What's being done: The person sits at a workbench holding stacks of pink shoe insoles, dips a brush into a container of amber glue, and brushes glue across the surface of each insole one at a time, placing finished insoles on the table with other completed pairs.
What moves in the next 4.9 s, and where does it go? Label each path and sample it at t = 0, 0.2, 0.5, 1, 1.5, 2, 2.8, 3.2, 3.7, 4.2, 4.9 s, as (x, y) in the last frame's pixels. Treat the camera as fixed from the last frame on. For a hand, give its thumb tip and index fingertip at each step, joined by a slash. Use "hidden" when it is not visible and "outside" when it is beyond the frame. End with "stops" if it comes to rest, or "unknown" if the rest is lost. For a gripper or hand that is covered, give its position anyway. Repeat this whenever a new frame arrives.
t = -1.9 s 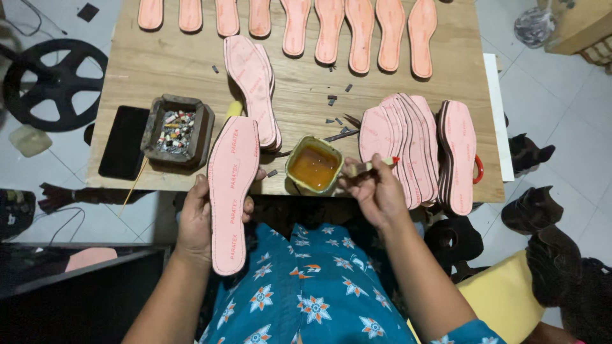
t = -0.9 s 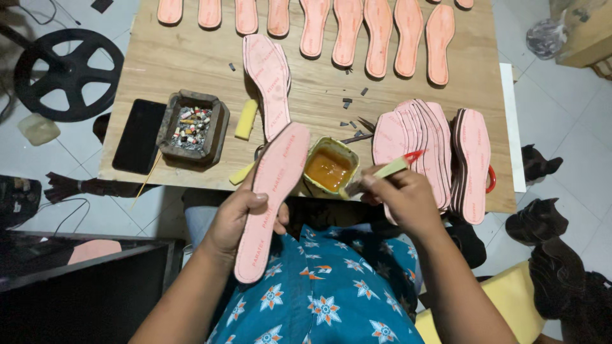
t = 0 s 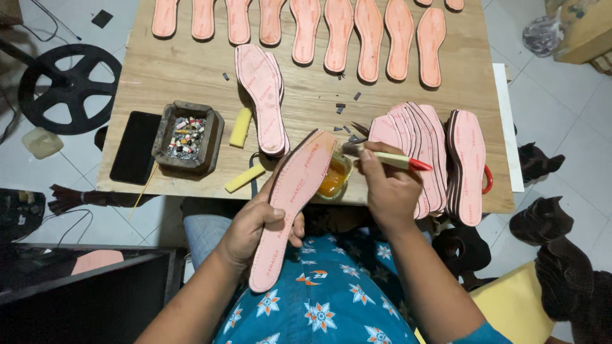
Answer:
glue brush with red-tipped handle: (384, 158) (367, 168) (353, 159) (375, 167) (371, 147) (355, 168) (340, 238) (342, 233) (372, 138) (330, 216) (354, 165)
pink shoe insole: (291, 205) (287, 206) (266, 196) (258, 189) (305, 200) (302, 194) (289, 163) (288, 158) (303, 184) (296, 173) (295, 178)
left hand: (279, 214)/(294, 162) (272, 210)/(295, 172) (243, 184)/(278, 178) (241, 187)/(261, 154) (299, 213)/(304, 154) (290, 180)/(302, 148) (280, 158)/(294, 128) (273, 162)/(288, 127) (290, 190)/(306, 145) (282, 172)/(293, 135) (280, 183)/(285, 141)
right hand: (367, 156)/(368, 146) (348, 172)/(346, 161) (343, 167)/(341, 160) (363, 174)/(365, 160) (361, 150)/(353, 140) (342, 175)/(337, 161) (324, 250)/(311, 238) (324, 245)/(319, 228) (353, 142)/(354, 130) (321, 229)/(313, 219) (341, 168)/(341, 159)

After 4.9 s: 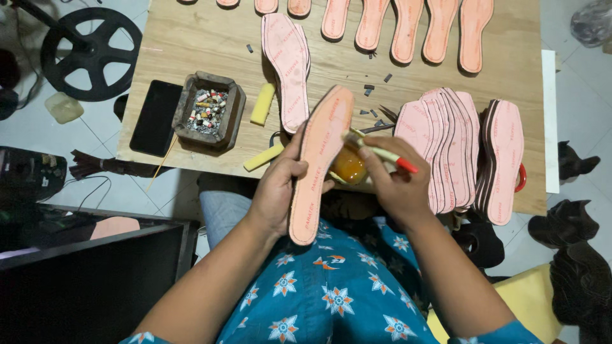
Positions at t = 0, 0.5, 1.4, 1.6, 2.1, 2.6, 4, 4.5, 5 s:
glue brush with red-tipped handle: (381, 153) (385, 152) (397, 159) (363, 188) (392, 148) (406, 142) (401, 156) stops
pink shoe insole: (318, 162) (301, 161) (319, 173) (318, 173) (315, 183) (302, 185) (310, 145) (314, 123) (527, 38)
left hand: (302, 166)/(310, 122) (288, 163)/(293, 120) (306, 176)/(320, 130) (305, 175)/(321, 129) (299, 183)/(323, 140) (278, 183)/(315, 141) (281, 130)/(312, 111) (308, 142)/(313, 107) (243, 168)/(261, 153)
right hand: (367, 156)/(368, 146) (375, 158)/(378, 143) (380, 156)/(383, 145) (348, 192)/(347, 181) (375, 152)/(373, 140) (387, 146)/(389, 135) (407, 158)/(412, 162) (358, 210)/(359, 173) (528, 110)/(545, 89)

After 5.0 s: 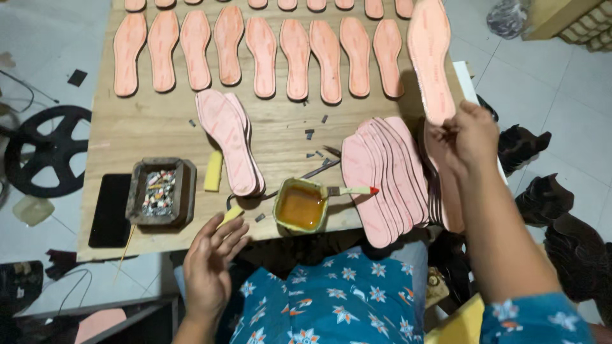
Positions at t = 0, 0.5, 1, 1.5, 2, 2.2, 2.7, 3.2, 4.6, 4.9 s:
stack of pink insoles: (442, 182) (442, 182) (442, 182) (442, 170) (351, 187) (249, 239) (213, 251) (207, 246) (262, 247) (257, 243)
pink shoe insole: (450, 183) (450, 183) (450, 183) (446, 167) (355, 180) (250, 233) (225, 250) (225, 246) (277, 251) (271, 250)
left hand: (202, 236)/(221, 215) (185, 263)/(196, 247) (193, 255)/(204, 240) (214, 242)/(223, 229) (281, 261)/(279, 212) (282, 246)/(289, 213) (242, 267)/(255, 241) (224, 255)/(253, 240) (277, 274)/(281, 229) (267, 269)/(275, 233)
right hand: (453, 118)/(462, 98) (437, 82)/(437, 81) (466, 130)/(468, 129) (446, 203)/(452, 199) (398, 227)/(387, 201) (328, 258)/(317, 237) (358, 177)/(349, 187) (347, 192)/(348, 182) (335, 184)/(341, 170) (342, 190)/(345, 179)

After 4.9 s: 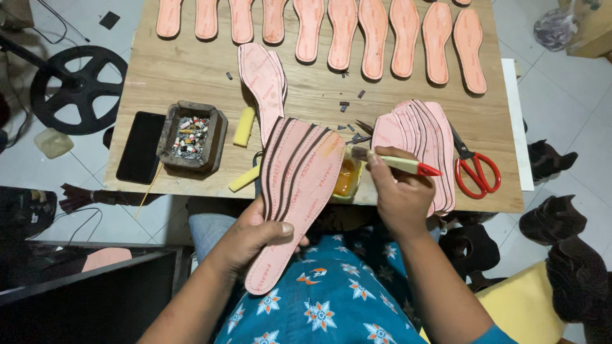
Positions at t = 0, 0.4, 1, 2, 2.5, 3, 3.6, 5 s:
glue brush with red-tipped handle: (395, 162) (361, 193) (382, 163) (387, 154) (348, 216) (356, 217) (338, 244) (386, 169)
stack of pink insoles: (288, 198) (277, 198) (259, 187) (294, 177) (285, 155) (285, 154) (286, 152) (293, 179)
pink shoe insole: (302, 205) (293, 204) (276, 188) (315, 181) (302, 156) (304, 155) (305, 153) (310, 179)
left hand: (288, 228)/(298, 197) (282, 218)/(297, 190) (263, 211)/(267, 171) (301, 204)/(305, 167) (294, 176)/(293, 146) (300, 172)/(297, 141) (284, 156)/(306, 150) (288, 190)/(308, 168)
right hand: (374, 164)/(379, 154) (351, 196)/(346, 186) (366, 171)/(368, 156) (370, 161)/(367, 152) (338, 230)/(331, 219) (341, 231)/(333, 220) (322, 245)/(312, 229) (369, 172)/(366, 158)

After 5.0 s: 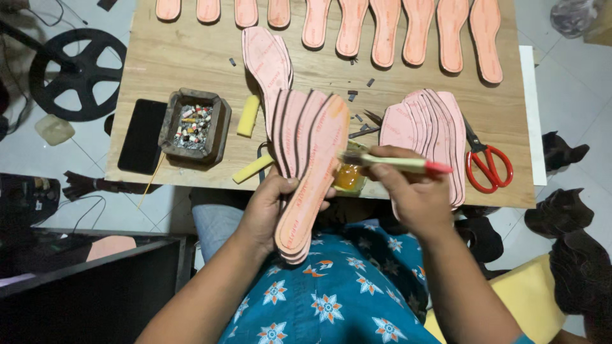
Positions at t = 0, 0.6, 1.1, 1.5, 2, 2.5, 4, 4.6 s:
glue brush with red-tipped handle: (397, 163) (388, 134) (370, 167) (383, 161) (415, 144) (378, 174) (382, 184) (354, 195)
stack of pink insoles: (299, 172) (305, 178) (298, 179) (293, 182) (292, 182) (273, 178) (271, 163) (270, 168)
pink shoe insole: (317, 172) (320, 185) (314, 184) (307, 187) (307, 188) (289, 176) (289, 155) (288, 149)
left hand: (295, 183)/(314, 160) (299, 194)/(316, 164) (288, 193)/(309, 169) (281, 195)/(307, 172) (277, 197)/(307, 175) (260, 184)/(299, 175) (276, 176)/(304, 150) (294, 186)/(298, 164)
right hand: (379, 166)/(375, 151) (371, 138)/(371, 124) (350, 174)/(346, 158) (362, 170)/(358, 158) (387, 146)/(386, 138) (371, 178)/(370, 171) (368, 199)/(355, 189) (333, 236)/(354, 181)

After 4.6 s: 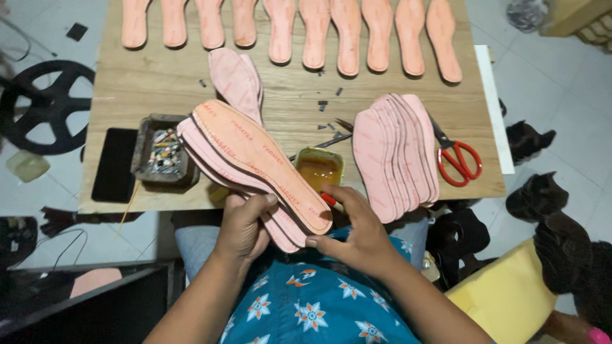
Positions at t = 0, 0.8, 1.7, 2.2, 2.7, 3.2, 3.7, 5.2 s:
glue brush with red-tipped handle: (332, 202) (330, 194) (384, 189) (408, 198) (423, 202) (413, 198) (335, 175) (375, 160)
stack of pink insoles: (247, 183) (252, 187) (36, 133) (66, 98) (83, 85) (66, 85) (156, 202) (282, 210)
pink shoe insole: (262, 163) (262, 165) (62, 110) (88, 90) (102, 71) (116, 75) stops
left hand: (272, 199)/(275, 176) (261, 187)/(271, 184) (67, 131)/(73, 122) (93, 92)/(97, 90) (110, 72)/(107, 72) (93, 69)/(83, 76) (149, 199)/(178, 176) (281, 240)/(289, 195)
right hand: (315, 244)/(330, 188) (312, 242)/(329, 185) (374, 201)/(366, 187) (397, 208)/(391, 197) (410, 207)/(404, 199) (401, 204)/(394, 192) (330, 183)/(332, 170) (366, 159)/(362, 147)

